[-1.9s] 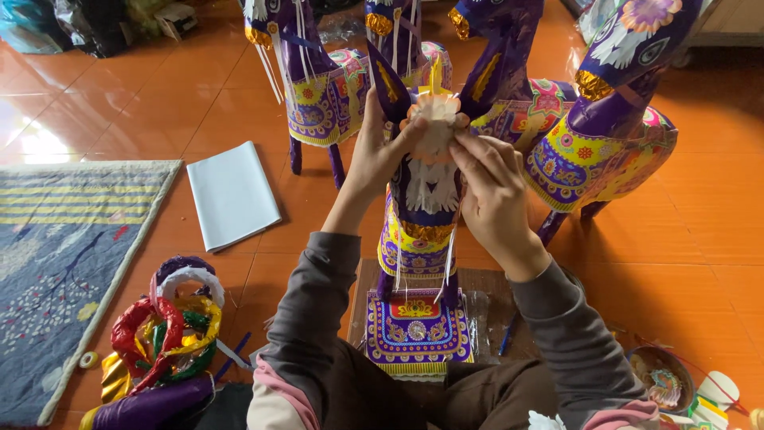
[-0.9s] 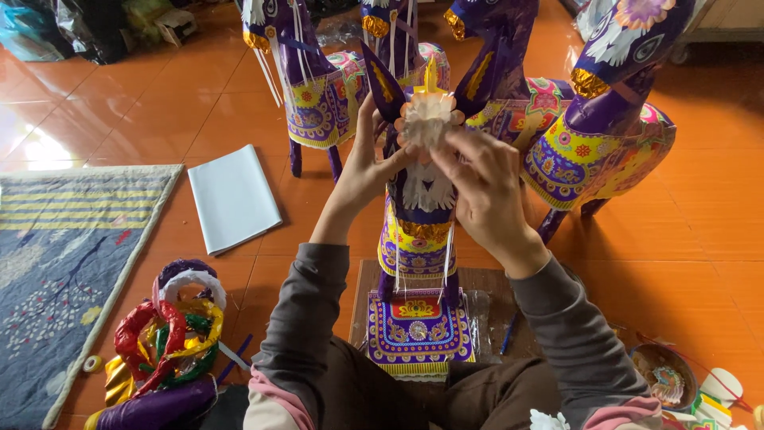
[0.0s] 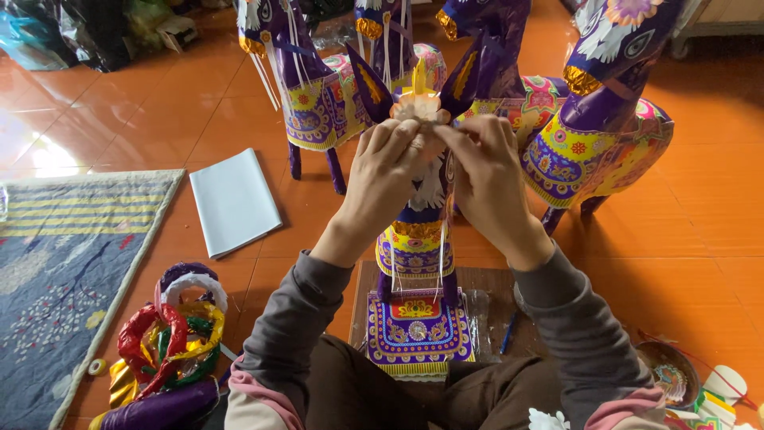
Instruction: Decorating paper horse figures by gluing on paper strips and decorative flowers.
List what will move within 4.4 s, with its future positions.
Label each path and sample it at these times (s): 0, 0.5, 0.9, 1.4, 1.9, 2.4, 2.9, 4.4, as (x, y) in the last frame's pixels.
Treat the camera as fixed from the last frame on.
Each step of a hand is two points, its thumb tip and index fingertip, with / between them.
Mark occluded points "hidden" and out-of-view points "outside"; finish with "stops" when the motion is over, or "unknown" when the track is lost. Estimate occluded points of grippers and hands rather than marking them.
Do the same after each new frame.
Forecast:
purple paper horse: (415, 221) (415, 221) (415, 221) (415, 221) (413, 205) (400, 191) (413, 199) (427, 206)
left hand: (409, 151)/(423, 136) (387, 152)/(411, 142) (375, 155)/(404, 130) (334, 228)/(336, 216) (392, 263)/(383, 243) (380, 226)/(368, 223) (357, 278)/(362, 292) (368, 327)/(370, 321)
right hand: (461, 143)/(434, 131) (434, 132)/(427, 123) (445, 133)/(429, 122) (486, 220)/(483, 220) (443, 285)/(441, 261) (434, 279)/(432, 262) (398, 293)/(410, 290) (485, 317)/(484, 315)

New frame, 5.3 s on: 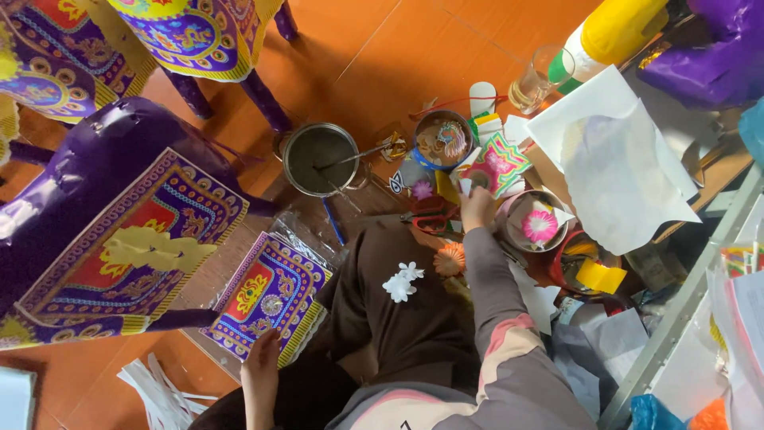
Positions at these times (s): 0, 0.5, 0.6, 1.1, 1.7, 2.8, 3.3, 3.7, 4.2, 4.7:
pink and green paper cutout with white back: (492, 170) (272, 280) (281, 316) (268, 326) (250, 304) (255, 296) (261, 295) (256, 300) (274, 287) (266, 285)
thin glue stick: (340, 192) (340, 192) (340, 192) (313, 197) (291, 221) (290, 216) (277, 224) (269, 306) (265, 308) (300, 310)
left hand: (273, 341)/(276, 331) (294, 322)/(269, 290) (279, 331)/(266, 315) (262, 325)/(263, 325) (252, 320)/(239, 306) (272, 310)/(266, 305) (277, 312)/(270, 305) (275, 317)/(269, 305) (290, 310)/(287, 304) (303, 313)/(279, 305)
right hand: (463, 190)/(471, 199) (312, 304)/(312, 298) (286, 316)/(295, 310) (335, 208)/(330, 201) (312, 237)/(305, 238) (311, 231)/(308, 222) (302, 242)/(297, 233) (304, 307)/(288, 298) (308, 318)/(286, 312) (332, 324)/(323, 312)

